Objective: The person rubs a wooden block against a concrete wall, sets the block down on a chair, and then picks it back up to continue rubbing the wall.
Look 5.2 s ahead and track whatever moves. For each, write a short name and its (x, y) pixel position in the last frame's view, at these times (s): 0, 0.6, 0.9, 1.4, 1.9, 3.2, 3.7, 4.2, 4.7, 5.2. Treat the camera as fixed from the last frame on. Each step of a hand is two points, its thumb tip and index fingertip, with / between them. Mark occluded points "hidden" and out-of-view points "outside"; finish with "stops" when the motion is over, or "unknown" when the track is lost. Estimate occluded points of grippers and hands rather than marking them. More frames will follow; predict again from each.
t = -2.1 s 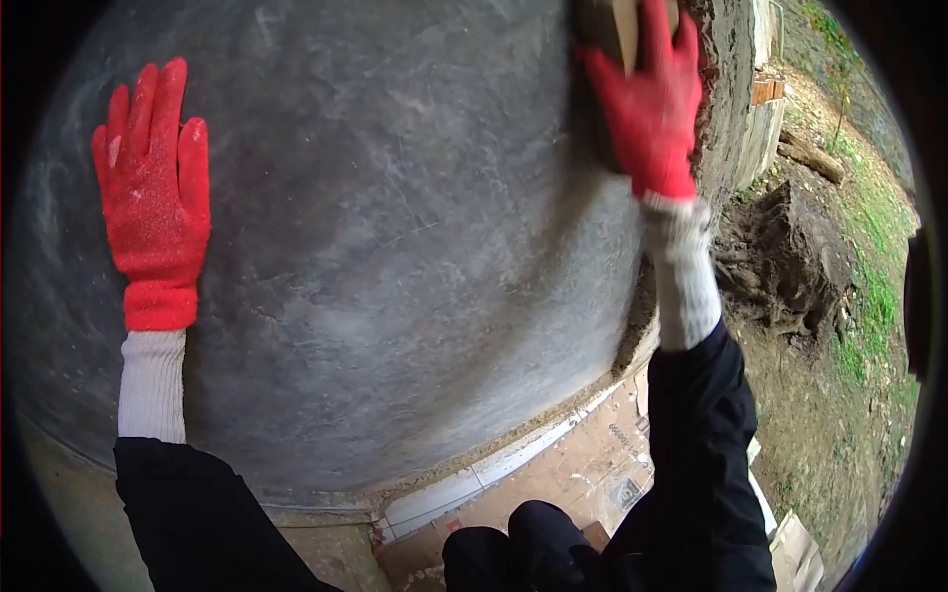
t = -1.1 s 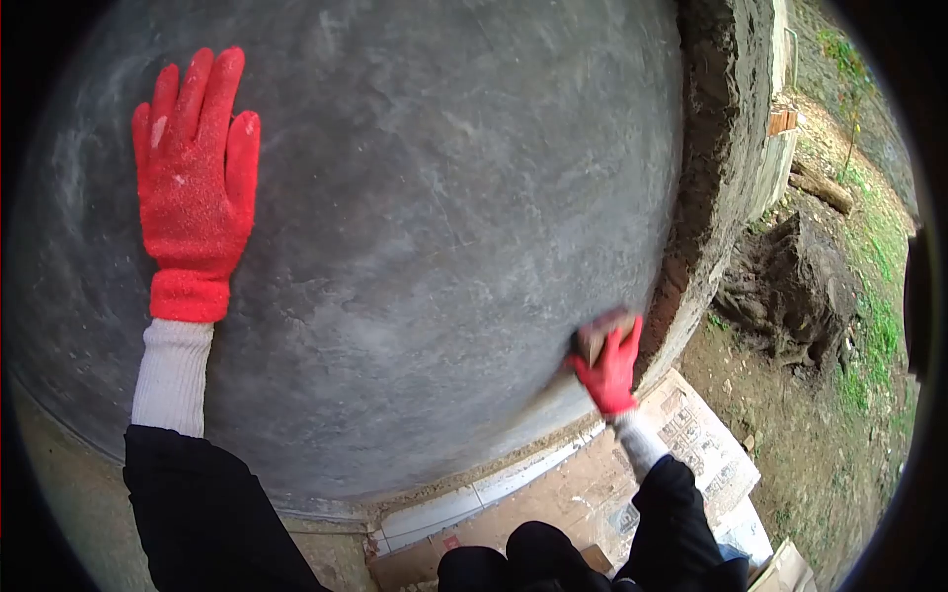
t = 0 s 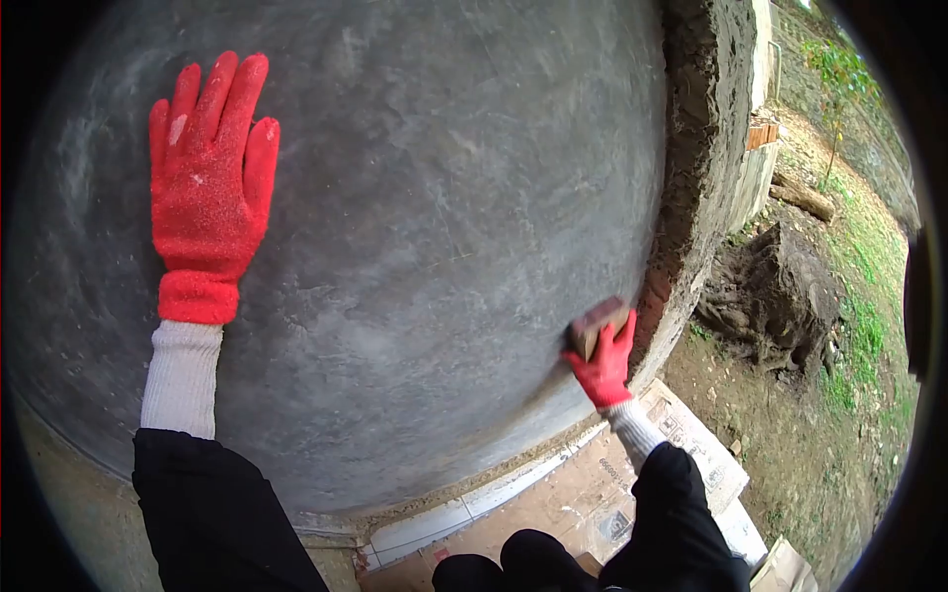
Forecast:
wooden sanding block with sandpaper: (598, 329) (603, 315) (626, 170) (607, 324) (602, 328) (628, 257) (606, 327) (609, 313) (630, 255) (632, 149)
right hand: (571, 333)/(604, 293) (573, 320)/(612, 284) (591, 197)/(633, 144) (569, 328)/(621, 306) (572, 336)/(609, 303) (596, 283)/(632, 236) (579, 346)/(607, 302) (578, 320)/(614, 281) (585, 279)/(631, 234) (588, 193)/(643, 132)

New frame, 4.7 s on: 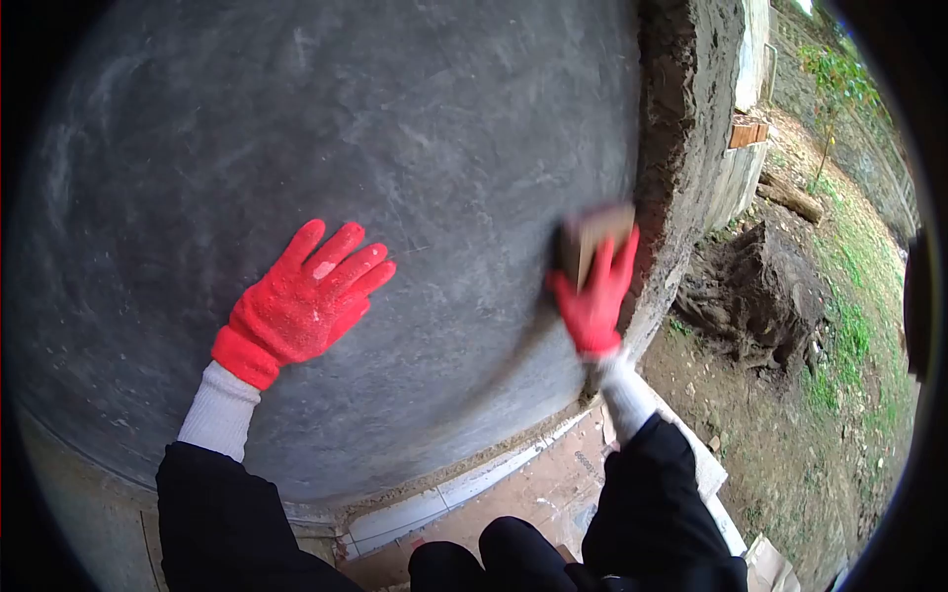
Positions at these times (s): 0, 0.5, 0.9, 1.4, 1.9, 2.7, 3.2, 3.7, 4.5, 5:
wooden sanding block with sandpaper: (598, 249) (599, 140) (545, 222) (559, 328) (575, 222) (527, 219) (502, 205) (511, 361) (495, 283) (492, 298)
left hand: (360, 300)/(388, 259) (359, 299)/(389, 261) (367, 299)/(388, 250) (546, 314)/(571, 296) (546, 225)/(575, 183) (496, 247)/(536, 215) (473, 226)/(498, 178) (490, 365)/(506, 343) (471, 303)/(493, 276) (475, 320)/(510, 286)
right hand: (552, 273)/(599, 228) (552, 186)/(610, 124) (523, 256)/(548, 210) (547, 330)/(551, 301) (574, 218)/(574, 178) (540, 237)/(528, 210) (531, 209)/(491, 176) (506, 352)/(516, 332) (511, 289)/(485, 271) (504, 314)/(499, 285)

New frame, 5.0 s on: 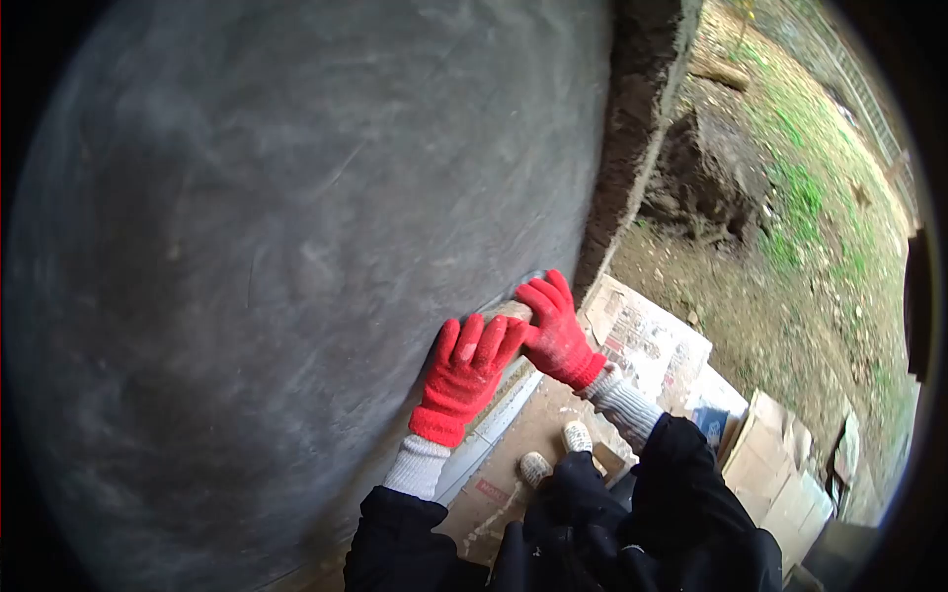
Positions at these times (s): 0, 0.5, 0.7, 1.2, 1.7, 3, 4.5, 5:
wooden sanding block with sandpaper: (504, 323) (502, 321) (505, 327) (555, 317) (527, 305) (537, 308) (692, 461) (686, 392)
wooden chair with black padded seat: hidden hidden hidden hidden (657, 536) hidden (654, 518) (691, 470)
left hand: (496, 344)/(520, 318) (492, 344)/(522, 318) (497, 353)/(518, 324) (549, 337)/(547, 304) (513, 324)/(519, 304) (497, 322)/(532, 310) (685, 453)/(685, 465) (673, 390)/(683, 401)
right hand: (513, 326)/(506, 311) (513, 325)/(508, 311) (520, 333)/(512, 322) (573, 311)/(562, 291) (605, 435)/(606, 441) (632, 441)/(626, 440) (588, 576)/(586, 582) (612, 567)/(612, 574)

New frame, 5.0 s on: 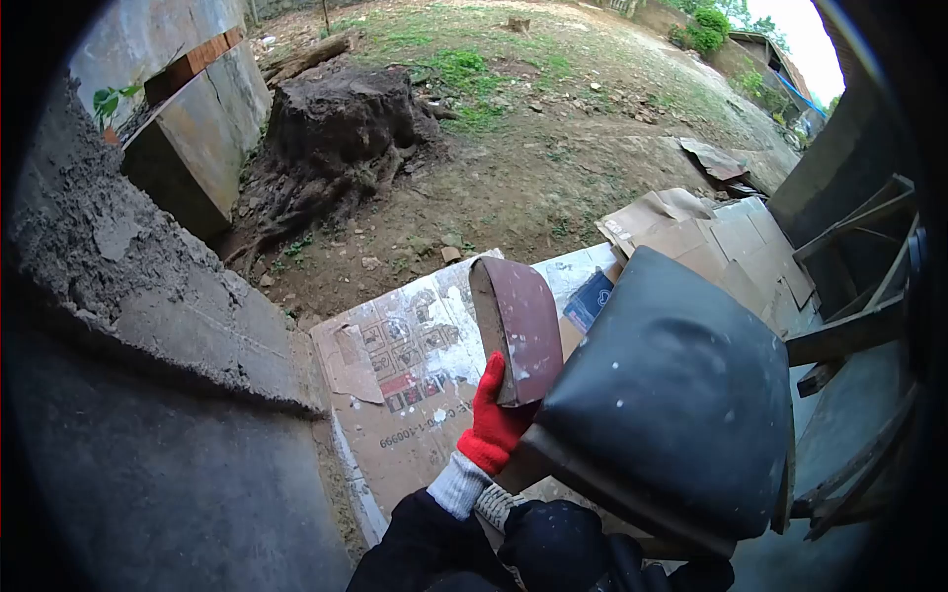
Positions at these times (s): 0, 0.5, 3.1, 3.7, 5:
wooden sanding block with sandpaper: (515, 332) (569, 341) (330, 501) (77, 510) (177, 499)
wooden chair with black padded seat: (667, 397) (685, 427) (590, 246) stops
left hand: (493, 355)/(528, 344) (531, 350)/(574, 344) (364, 517)/(281, 514) unknown
right hand: (718, 547)/(725, 539) (721, 547)/(730, 538) (450, 469)/(441, 449) unknown

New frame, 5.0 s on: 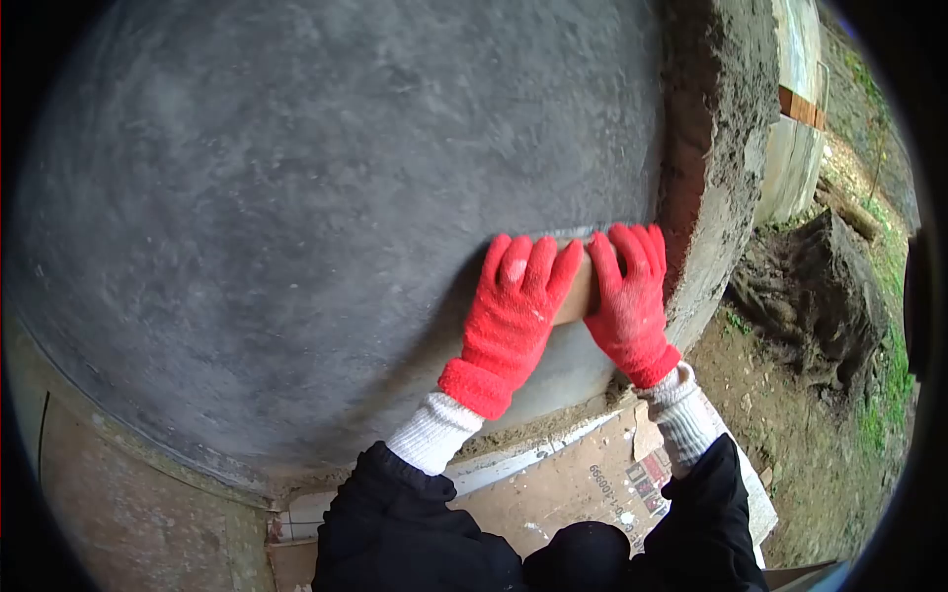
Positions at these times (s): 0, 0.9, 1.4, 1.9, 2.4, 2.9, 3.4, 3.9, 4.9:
wooden sanding block with sandpaper: (569, 277) (487, 427) (508, 436) (525, 451) (547, 448) (563, 360) (582, 113) (575, 264) (574, 310)
left hand: (541, 296)/(570, 242) (478, 441)/(471, 391) (504, 455)/(497, 401) (523, 469)/(524, 412) (542, 466)/(547, 414) (551, 393)/(563, 337) (581, 154)/(588, 41) (563, 278)/(578, 237) (554, 323)/(575, 300)
right hand: (599, 281)/(593, 231) (508, 441)/(487, 396) (525, 452)/(512, 408) (525, 479)/(535, 415) (545, 469)/(559, 414) (590, 368)/(580, 323) (601, 127)/(589, 33) (588, 266)/(587, 232) (587, 311)/(586, 286)

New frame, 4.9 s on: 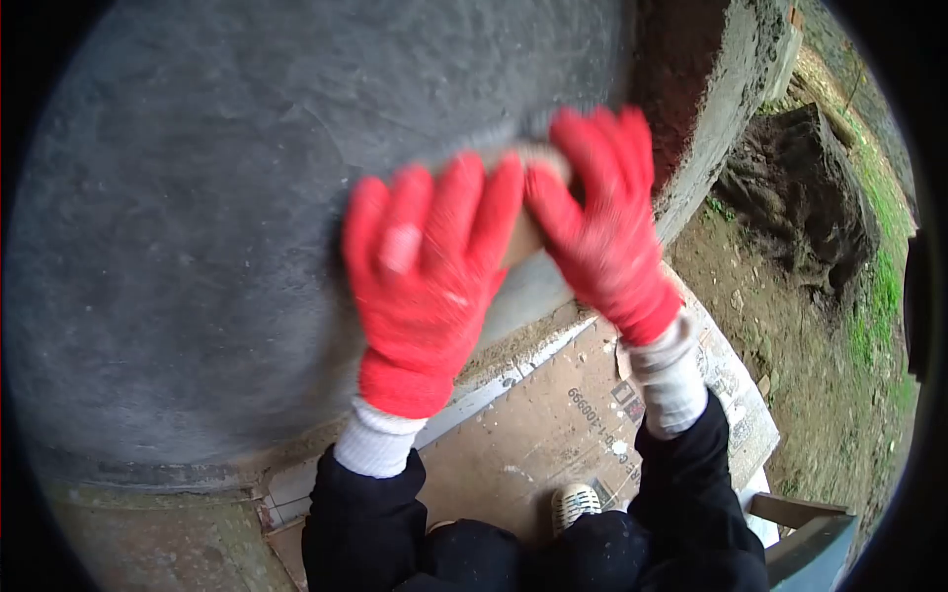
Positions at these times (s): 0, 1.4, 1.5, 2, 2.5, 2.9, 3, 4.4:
wooden sanding block with sandpaper: (511, 210) (530, 309) (529, 313) (527, 319) (522, 288) (519, 173) (528, 261) (514, 341)
left hand: (481, 235)/(508, 193) (511, 319)/(524, 309) (510, 322)/(525, 308) (506, 329)/(523, 311) (493, 300)/(514, 264) (476, 197)/(510, 132) (491, 253)/(521, 216) (492, 340)/(515, 325)
right hand: (534, 208)/(526, 166) (538, 310)/(533, 299) (539, 311)/(533, 298) (539, 317)/(532, 302) (540, 277)/(532, 252) (560, 177)/(538, 107) (549, 242)/(541, 200) (525, 330)/(521, 314)

